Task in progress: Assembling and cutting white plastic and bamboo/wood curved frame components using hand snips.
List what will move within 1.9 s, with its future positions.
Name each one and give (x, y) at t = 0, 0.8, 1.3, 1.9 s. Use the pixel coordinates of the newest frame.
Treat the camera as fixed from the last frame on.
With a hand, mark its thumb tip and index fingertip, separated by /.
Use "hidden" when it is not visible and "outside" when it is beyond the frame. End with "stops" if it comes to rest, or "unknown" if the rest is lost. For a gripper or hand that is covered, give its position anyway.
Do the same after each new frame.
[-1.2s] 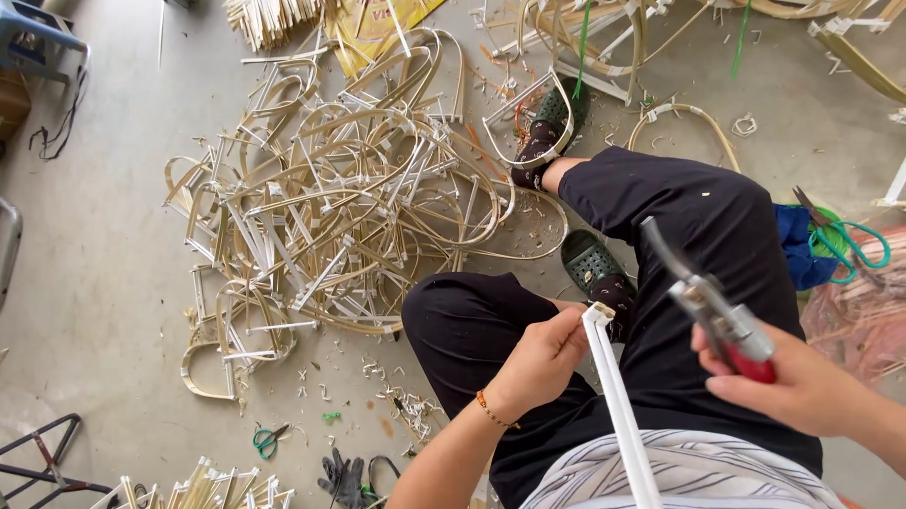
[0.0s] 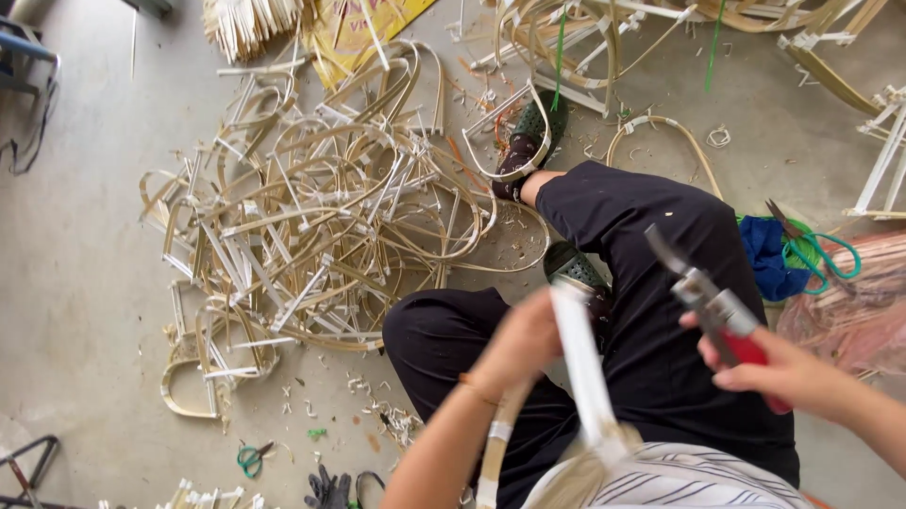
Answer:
curved bamboo frame with white crossbar: (555, 396) (360, 260) stops
curved bamboo frame with white crossbar: (508, 133) (515, 152) (563, 156) (614, 357)
left hand: (557, 307)/(568, 308) (533, 208)/(521, 179) (595, 285)/(609, 263) (524, 312)/(519, 282)
right hand: (722, 376)/(703, 325) (835, 307)/(841, 303) (787, 167)/(735, 163) (745, 294)/(722, 331)

